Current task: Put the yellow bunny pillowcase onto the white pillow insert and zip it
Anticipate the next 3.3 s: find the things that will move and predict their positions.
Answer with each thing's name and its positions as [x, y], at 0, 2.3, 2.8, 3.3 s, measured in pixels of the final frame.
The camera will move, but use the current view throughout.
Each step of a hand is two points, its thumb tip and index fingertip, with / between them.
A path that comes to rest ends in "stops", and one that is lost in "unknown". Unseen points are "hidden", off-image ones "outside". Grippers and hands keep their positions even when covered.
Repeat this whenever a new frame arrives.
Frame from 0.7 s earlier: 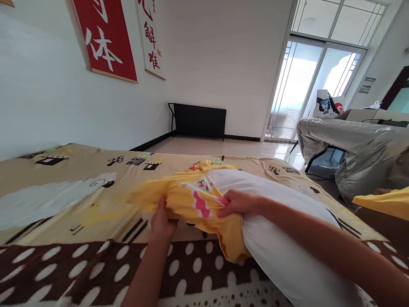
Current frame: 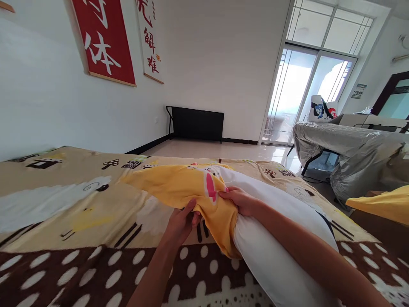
yellow bunny pillowcase: [195, 194] [214, 210] [218, 218] [208, 233]
white pillow insert: [281, 239] [328, 227] [352, 242] [385, 301]
left hand: [201, 199]/[199, 209] [269, 287]/[260, 299] [182, 190]/[177, 177] [158, 207]/[150, 192]
right hand: [215, 193]/[213, 196] [267, 240]/[264, 244] [270, 293]/[272, 302] [300, 184]/[281, 179]

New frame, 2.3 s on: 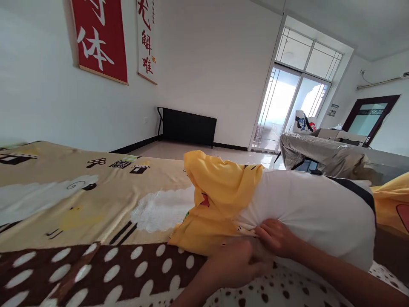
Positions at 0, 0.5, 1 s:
yellow bunny pillowcase: [216, 203] [220, 210] [215, 217]
white pillow insert: [307, 213] [323, 225] [334, 240]
left hand: [264, 256]/[256, 267] [191, 184]/[183, 174] [178, 193]/[165, 184]
right hand: [260, 228]/[257, 232] [263, 271]/[264, 279] [287, 175]/[274, 172]

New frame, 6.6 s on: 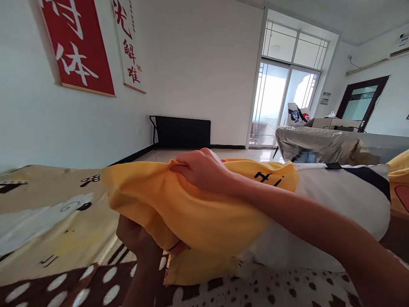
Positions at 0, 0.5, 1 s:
yellow bunny pillowcase: [201, 213] [200, 221] [212, 212]
right hand: [172, 166]/[186, 177] [179, 191]/[190, 190] [190, 164]/[192, 166]

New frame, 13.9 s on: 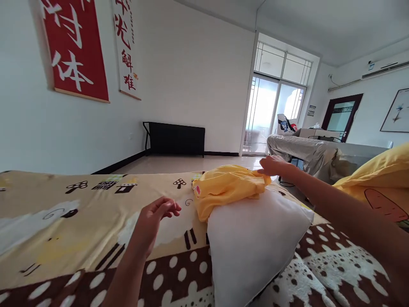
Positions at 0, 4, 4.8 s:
yellow bunny pillowcase: [229, 188] [240, 222] [244, 220]
left hand: [175, 201]/[175, 209] [205, 222]/[190, 238] [208, 208]/[207, 208]
right hand: [257, 171]/[259, 168] [281, 212]/[283, 213] [266, 199]/[265, 203]

